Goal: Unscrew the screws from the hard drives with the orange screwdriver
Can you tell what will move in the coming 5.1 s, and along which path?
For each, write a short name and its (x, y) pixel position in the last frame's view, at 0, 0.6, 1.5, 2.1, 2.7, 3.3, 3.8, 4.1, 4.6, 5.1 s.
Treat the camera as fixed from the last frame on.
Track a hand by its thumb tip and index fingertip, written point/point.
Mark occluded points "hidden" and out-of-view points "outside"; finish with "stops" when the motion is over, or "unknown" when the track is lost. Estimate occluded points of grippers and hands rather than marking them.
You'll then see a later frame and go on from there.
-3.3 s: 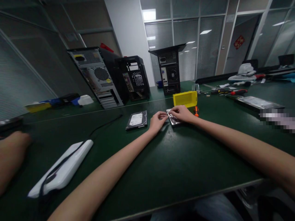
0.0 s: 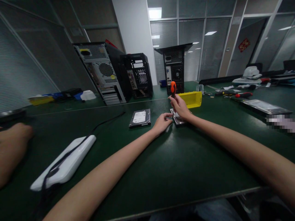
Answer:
left hand: (172, 121)/(173, 116) (173, 121)/(174, 115) (172, 120)/(173, 114) (176, 91)/(172, 91) (173, 90)/(173, 89) (173, 93)/(175, 84) (175, 87)/(174, 82) (176, 87)/(177, 83) (177, 90)/(176, 80) (178, 89)/(177, 81)
right hand: (171, 98)/(170, 100) (171, 98)/(167, 101) (171, 97)/(166, 101) (168, 101)/(167, 102) (168, 101)/(168, 103) (171, 108)/(169, 108) (170, 108)/(169, 108) (170, 108)/(169, 108) (170, 109)/(171, 110) (169, 109)/(172, 111)

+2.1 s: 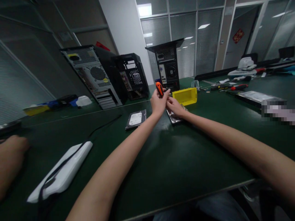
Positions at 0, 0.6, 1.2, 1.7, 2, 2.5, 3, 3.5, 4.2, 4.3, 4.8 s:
left hand: (169, 90)/(165, 90) (166, 90)/(166, 88) (166, 93)/(167, 82) (167, 86)/(166, 81) (168, 86)/(169, 82) (170, 88)/(168, 79) (170, 87)/(169, 79) (166, 85)/(165, 80) (168, 88)/(167, 81) (168, 88)/(167, 80) (167, 89)/(163, 74)
right hand: (162, 100)/(162, 102) (162, 101)/(163, 103) (165, 107)/(164, 107) (165, 107)/(164, 107) (165, 108)/(164, 108) (165, 109)/(166, 109) (164, 109)/(167, 110) (164, 107)/(165, 109) (165, 108)/(168, 109) stops

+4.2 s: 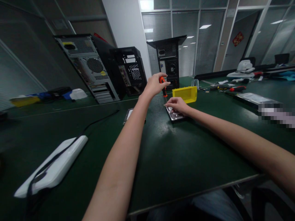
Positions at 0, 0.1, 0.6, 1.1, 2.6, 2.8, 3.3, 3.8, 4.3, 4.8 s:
left hand: (169, 84)/(168, 77) (169, 84)/(168, 77) (168, 85)/(164, 70) (166, 86)/(167, 79) (170, 86)/(170, 77) (171, 86)/(170, 78) (168, 86)/(171, 80) (170, 84)/(169, 80) (171, 86)/(169, 76) (172, 86)/(171, 81)
right hand: (164, 105)/(167, 106) (165, 105)/(168, 106) (164, 106)/(168, 106) (163, 106)/(168, 106) (169, 111)/(170, 112) (169, 111)/(170, 112) (169, 110)/(168, 110) (168, 111)/(169, 112) stops

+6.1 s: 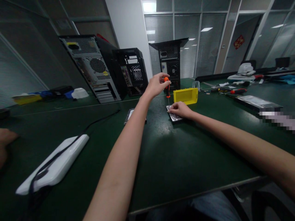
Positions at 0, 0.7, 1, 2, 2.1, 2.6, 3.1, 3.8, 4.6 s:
left hand: (170, 83)/(170, 78) (173, 78)/(173, 80) (172, 83)/(172, 78) (173, 85)/(173, 80) stops

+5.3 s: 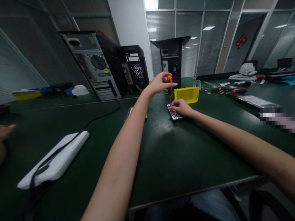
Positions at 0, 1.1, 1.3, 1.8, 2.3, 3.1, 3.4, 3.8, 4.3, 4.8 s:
left hand: (175, 87)/(174, 77) (172, 86)/(174, 82) (172, 84)/(174, 81) (173, 84)/(171, 79) (173, 86)/(171, 82) (174, 85)/(176, 81) (175, 85)/(177, 80) (174, 85)/(174, 81) (175, 87)/(173, 82) (173, 86)/(171, 80)

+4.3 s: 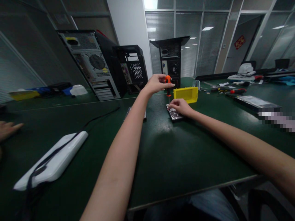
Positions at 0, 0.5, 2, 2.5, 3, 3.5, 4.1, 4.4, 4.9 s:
left hand: (174, 87)/(172, 82) (173, 86)/(171, 80) (175, 86)/(174, 80) (175, 84)/(173, 76) (176, 83)/(174, 78) (174, 83)/(175, 79) (174, 83)/(176, 79) (176, 83)/(176, 80) (177, 85)/(177, 77)

